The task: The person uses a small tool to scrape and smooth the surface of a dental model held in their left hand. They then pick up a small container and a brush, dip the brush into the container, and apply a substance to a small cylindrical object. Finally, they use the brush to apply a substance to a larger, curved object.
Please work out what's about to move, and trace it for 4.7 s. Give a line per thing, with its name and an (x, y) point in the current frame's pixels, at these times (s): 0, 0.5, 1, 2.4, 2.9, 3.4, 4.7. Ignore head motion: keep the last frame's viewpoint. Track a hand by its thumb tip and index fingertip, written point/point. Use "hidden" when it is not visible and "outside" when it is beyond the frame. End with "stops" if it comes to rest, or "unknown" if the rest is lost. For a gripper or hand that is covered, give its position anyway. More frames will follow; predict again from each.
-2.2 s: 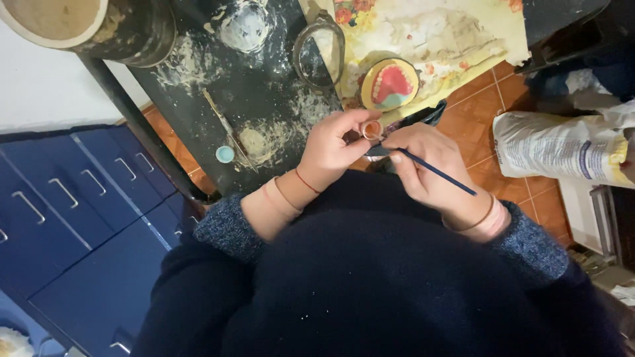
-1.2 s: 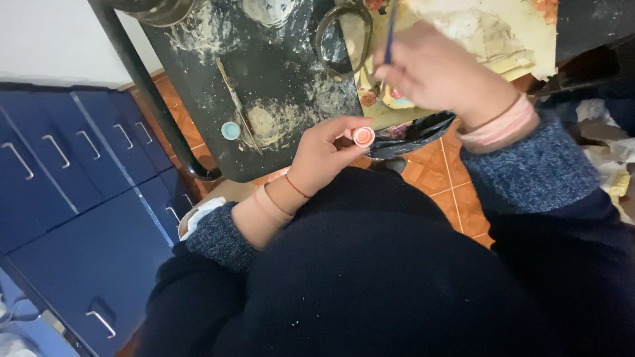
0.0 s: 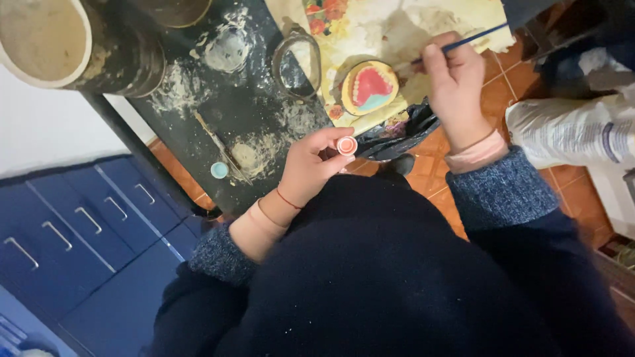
blue-handled paintbrush: (447, 48) (432, 106) (427, 150) (403, 128) (404, 123) (412, 119) (401, 160)
small round pink container: (346, 146) (348, 142) (345, 134) (327, 141) (326, 141) (324, 145) (327, 138)
left hand: (350, 157)/(351, 135) (351, 153)/(351, 130) (352, 147)/(347, 122) (334, 153)/(330, 131) (334, 155)/(330, 134) (331, 157)/(327, 136) (333, 149)/(327, 127)
right hand: (430, 47)/(425, 55) (409, 99)/(407, 101) (396, 143)/(390, 140) (376, 124)/(375, 124) (382, 118)/(383, 116) (391, 111)/(390, 114) (376, 156)/(375, 149)

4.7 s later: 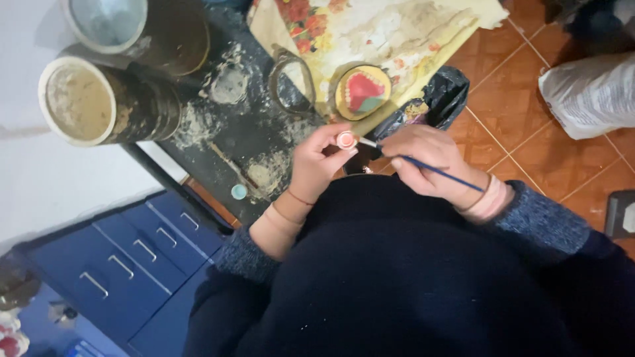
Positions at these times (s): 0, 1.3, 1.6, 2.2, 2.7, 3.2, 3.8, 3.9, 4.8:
blue-handled paintbrush: (417, 163) (441, 92) (434, 122) (441, 86) (451, 54) (390, 43) (420, 115) (426, 115) (442, 110)
right hand: (391, 158)/(390, 151) (413, 97)/(411, 100) (413, 116)/(409, 113) (420, 90)/(415, 91) (430, 69)/(429, 69) (379, 62)/(386, 62) (402, 119)/(397, 116) (410, 120)/(405, 118) (421, 106)/(415, 104)

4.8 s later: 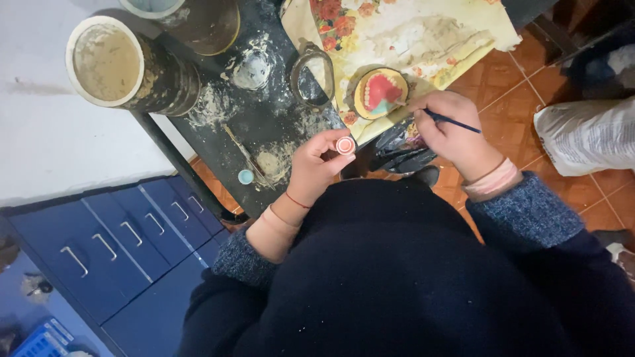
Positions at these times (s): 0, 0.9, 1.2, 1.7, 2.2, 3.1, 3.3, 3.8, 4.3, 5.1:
blue-handled paintbrush: (437, 116) (455, 95) (452, 129) (366, 82) (324, 199) outside outside outside outside (310, 290)
small round pink container: (345, 146) (348, 148) (338, 141) (318, 135) (380, 168) stops
brass dental flask ring: (312, 77) (312, 77) (312, 77) (312, 77) (299, 119) outside outside outside outside outside
left hand: (351, 156)/(348, 134) (355, 159)/(351, 138) (346, 152)/(343, 131) (324, 142)/(318, 128) (307, 171)/(289, 146) outside outside outside outside outside
right hand: (417, 111)/(411, 109) (430, 91)/(423, 85) (430, 118)/(426, 115) (350, 109)/(346, 83) (357, 123)/(316, 98) outside outside outside outside (293, 294)/(290, 298)

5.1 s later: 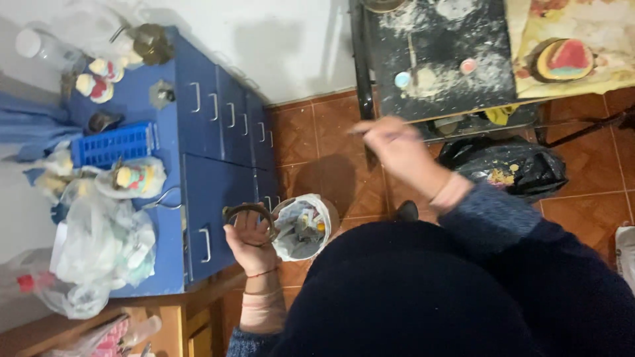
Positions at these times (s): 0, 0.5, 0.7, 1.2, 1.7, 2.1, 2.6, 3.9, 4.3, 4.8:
blue-handled paintbrush: (387, 136) (448, 76) (451, 69) (472, 65) (472, 79) (476, 89) (467, 89) (479, 71) (457, 59) (465, 54)
brass dental flask ring: (249, 224) (325, 145) (347, 111) (390, 28) (405, 14) (407, 21) (411, 27) (416, 33) (430, 35) (394, 13)
left hand: (225, 226)/(245, 204) (276, 149)/(306, 134) (295, 117)/(330, 103) (378, 81)/(367, 33) (403, 95)/(395, 21) (407, 103)/(397, 25) (404, 109)/(398, 31) (403, 97)/(398, 50) (402, 122)/(408, 41) (391, 89)/(376, 26)
right hand: (369, 135)/(365, 137) (437, 75)/(434, 73) (440, 69)/(440, 68) (461, 64)/(453, 64) (443, 64)/(440, 65) (440, 69)/(436, 68) (434, 77)/(431, 75) (467, 55)/(450, 49) (412, 119)/(441, 54) (450, 54)/(448, 52)

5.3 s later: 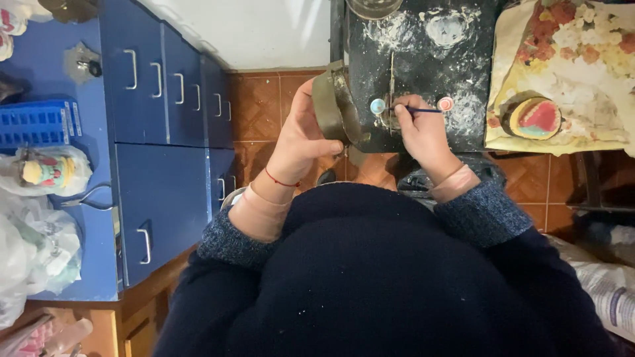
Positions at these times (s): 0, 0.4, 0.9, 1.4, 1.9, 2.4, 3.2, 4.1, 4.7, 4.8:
blue-handled paintbrush: (411, 110) (445, 95) (411, 142) (409, 146) (425, 139) (415, 156) (417, 166) (402, 126) (370, 159) (373, 138)
brass dental flask ring: (337, 106) (338, 105) (350, 116) (348, 116) (350, 117) (349, 119) (352, 128) (358, 139) (336, 175) (336, 161)
left hand: (341, 147)/(331, 80) (336, 140)/(334, 77) (344, 149)/(346, 87) (341, 148)/(344, 87) (342, 150)/(341, 84) (351, 161)/(347, 77) (353, 168)/(348, 82) (360, 169)/(348, 109) (314, 146)/(345, 143) (309, 146)/(337, 136)
right hand: (400, 106)/(397, 106) (445, 86)/(429, 89) (383, 128)/(382, 129) (376, 135)/(377, 135) (394, 122)/(390, 120) (387, 142)/(387, 142) (387, 147)/(387, 147) (371, 181)/(389, 118) (353, 198)/(351, 169) (357, 180)/(348, 143)

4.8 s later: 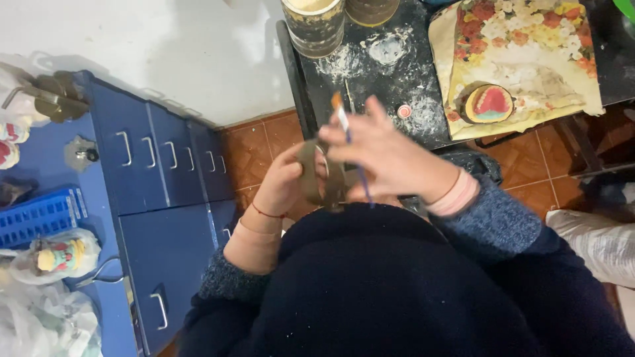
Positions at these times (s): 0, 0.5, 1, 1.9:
blue-handled paintbrush: (354, 149) (384, 118) (392, 117) (378, 151)
brass dental flask ring: (322, 175) (317, 131) (320, 131) (330, 139)
left hand: (296, 163)/(323, 151) (297, 129)/(313, 106) (298, 126)/(317, 110) (307, 127)/(333, 121)
right hand: (344, 191)/(331, 156) (372, 117)/(370, 114) (377, 117)/(375, 115) (352, 144)/(351, 141)

